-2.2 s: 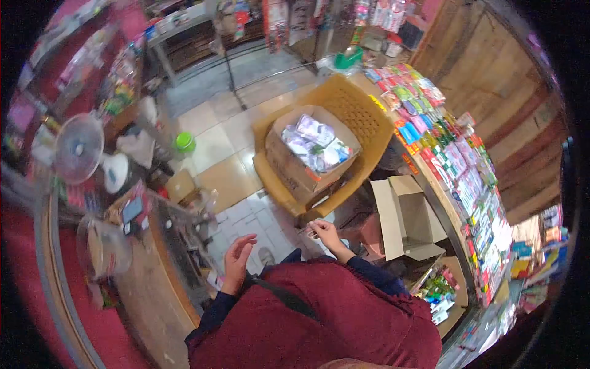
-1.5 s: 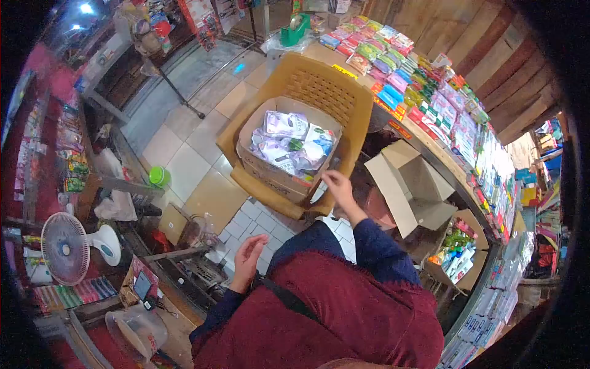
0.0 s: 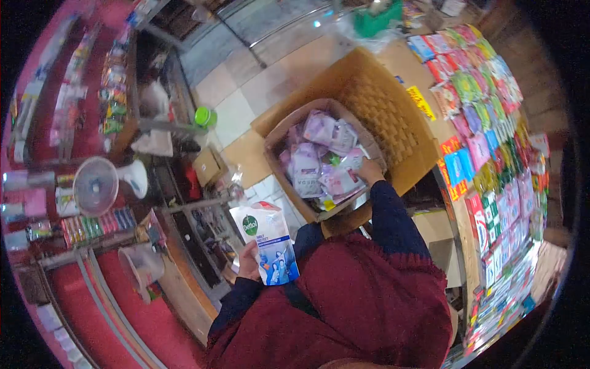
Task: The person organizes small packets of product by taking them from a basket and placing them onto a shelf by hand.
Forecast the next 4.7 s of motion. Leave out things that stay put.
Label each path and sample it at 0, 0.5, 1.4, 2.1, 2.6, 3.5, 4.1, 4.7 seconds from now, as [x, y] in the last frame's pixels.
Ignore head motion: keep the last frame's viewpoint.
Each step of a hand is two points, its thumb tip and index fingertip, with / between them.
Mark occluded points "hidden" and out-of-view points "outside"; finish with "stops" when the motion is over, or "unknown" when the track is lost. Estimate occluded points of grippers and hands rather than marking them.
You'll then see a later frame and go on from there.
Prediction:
white and blue Dettol pouch: [267, 244] [259, 268] [233, 321] [248, 361] outside outside outside [218, 355]
pink and white Yumeda pouch: [343, 175] [344, 177] [279, 228] [185, 340] [212, 351] [227, 363] stops
left hand: [253, 242]/[265, 233] [242, 270]/[251, 261] [211, 333]/[216, 323] outside outside outside outside outside
right hand: [355, 172]/[364, 161] [348, 173]/[361, 160] [262, 238]/[238, 231] [179, 354]/[172, 358] [204, 365]/[202, 366] outside outside [208, 359]/[208, 359]

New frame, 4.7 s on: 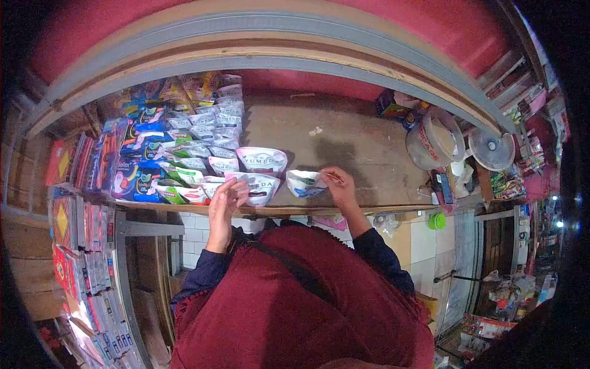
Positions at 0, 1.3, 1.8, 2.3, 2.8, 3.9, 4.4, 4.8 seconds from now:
white and blue Dettol pouch: [306, 184] [297, 193] stops
purple and white Yumeda pouch: hidden hidden hidden [397, 325] [397, 325] [408, 331] [437, 304] [436, 288]
left hand: [221, 192]/[234, 178] [270, 201]/[285, 192] [408, 306]/[410, 303] [436, 319]/[433, 319] [460, 298]/[456, 300] [461, 316]/[455, 316] [454, 317]/[447, 318] [460, 298]/[450, 300]
right hand: [322, 176]/[320, 174] [364, 223]/[371, 209] [392, 323]/[394, 318] [404, 333]/[404, 329] [423, 344]/[422, 339] [410, 346]/[409, 345] [438, 341]/[436, 339] [400, 345]/[396, 340]

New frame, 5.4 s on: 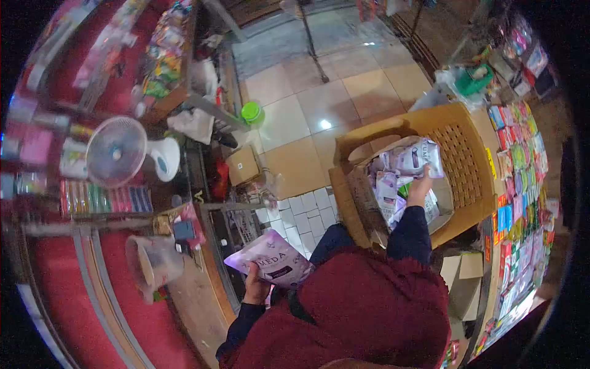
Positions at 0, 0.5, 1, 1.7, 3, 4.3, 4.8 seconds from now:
purple and white Yumeda pouch: [271, 261] [256, 347] outside outside outside outside outside
purple and white Yumeda pouch: [416, 159] [262, 257] [209, 347] [202, 348] [223, 365] [223, 362] [203, 368]
left hand: [248, 262]/[264, 251] outside/[240, 357] outside outside outside outside outside
right hand: [428, 165]/[426, 163] [267, 266]/[263, 253] [197, 352]/[195, 348] [194, 351]/[194, 349] outside/[205, 366] outside/[210, 368] outside

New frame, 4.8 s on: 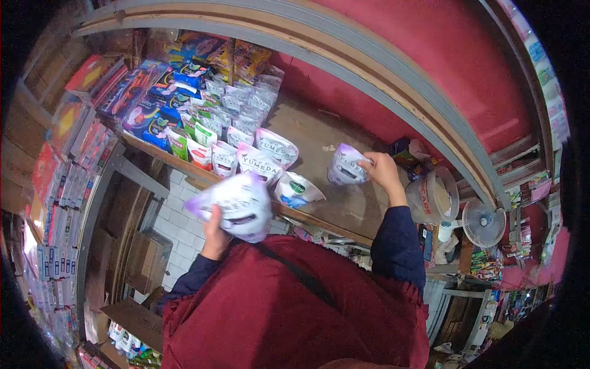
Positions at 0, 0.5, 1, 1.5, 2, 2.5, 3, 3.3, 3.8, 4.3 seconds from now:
purple and white Yumeda pouch: [234, 208] [193, 202] [222, 189] [342, 177] [331, 147] [314, 152] [324, 150] [324, 150] hidden hidden
purple and white Yumeda pouch: [348, 166] [310, 168] [312, 164] [313, 165] [313, 165] [313, 165] [313, 165] [313, 165] hidden hidden
left hand: [213, 205]/[228, 193] [171, 203]/[180, 192] [203, 180]/[214, 172] [293, 168]/[307, 158] [227, 196]/[241, 188] [227, 195]/[239, 188] [270, 198]/[281, 194] [349, 256]/[355, 257] [388, 358]/[384, 359] [405, 363]/[398, 365]
right hand: [360, 164]/[362, 160] [313, 167]/[315, 163] [317, 163]/[321, 146] [373, 164]/[374, 161] [342, 140]/[345, 137] [321, 149]/[324, 144] [355, 180]/[363, 167] [374, 289]/[380, 285] [342, 364]/[344, 362] outside

